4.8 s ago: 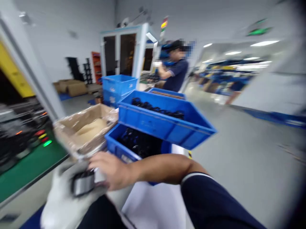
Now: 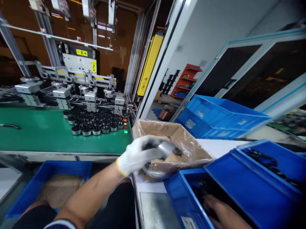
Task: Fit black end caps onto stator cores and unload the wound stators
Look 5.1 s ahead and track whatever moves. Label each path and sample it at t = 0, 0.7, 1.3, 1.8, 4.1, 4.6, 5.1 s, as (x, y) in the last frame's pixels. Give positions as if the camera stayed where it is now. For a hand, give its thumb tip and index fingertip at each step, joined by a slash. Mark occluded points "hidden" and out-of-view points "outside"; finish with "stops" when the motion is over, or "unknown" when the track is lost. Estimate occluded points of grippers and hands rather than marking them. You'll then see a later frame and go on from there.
silver slotted stator core: (165, 149) (128, 197) (134, 205) (134, 204) (167, 219) outside (141, 188)
black plastic end cap: hidden (152, 222) (142, 223) (144, 220) (166, 221) outside (141, 189)
left hand: (165, 149)/(166, 147) (116, 186)/(128, 173) outside/(139, 178) (143, 228)/(144, 182) outside/(166, 213) outside (151, 209)/(148, 173)
right hand: (205, 211)/(202, 208) (149, 227)/(153, 211) outside/(144, 220) outside/(146, 215) unknown

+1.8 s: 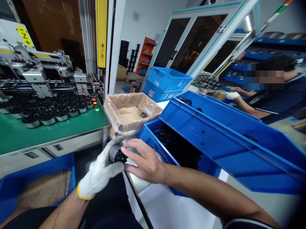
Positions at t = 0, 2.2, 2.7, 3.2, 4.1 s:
silver slotted stator core: (115, 153) (142, 156) (146, 165) (118, 141) (119, 153)
black plastic end cap: (122, 156) (142, 157) (146, 166) (118, 142) hidden
left hand: (123, 162)/(120, 138) (147, 162)/(141, 154) (152, 174)/(145, 160) (126, 149)/(121, 129) (131, 175)/(127, 138)

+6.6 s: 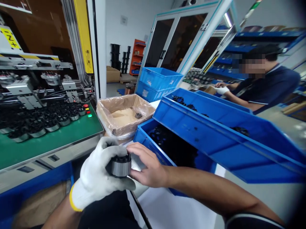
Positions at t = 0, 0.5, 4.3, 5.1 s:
silver slotted stator core: (121, 167) (121, 163) outside outside
silver slotted stator core: hidden hidden (80, 147) (112, 153)
black plastic end cap: (122, 157) (120, 153) outside outside
black plastic end cap: hidden hidden (154, 136) (117, 154)
left hand: (131, 181)/(126, 151) (122, 173)/(122, 142) (61, 144)/(85, 125) (120, 161)/(112, 135)
right hand: (125, 168)/(124, 151) (128, 163)/(125, 151) (161, 139)/(159, 143) (123, 159)/(116, 148)

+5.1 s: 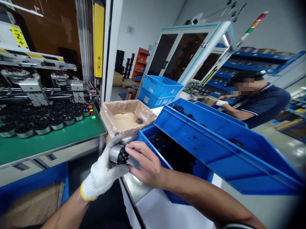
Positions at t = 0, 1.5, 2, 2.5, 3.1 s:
black plastic end cap: hidden hidden hidden (170, 123) (128, 158)

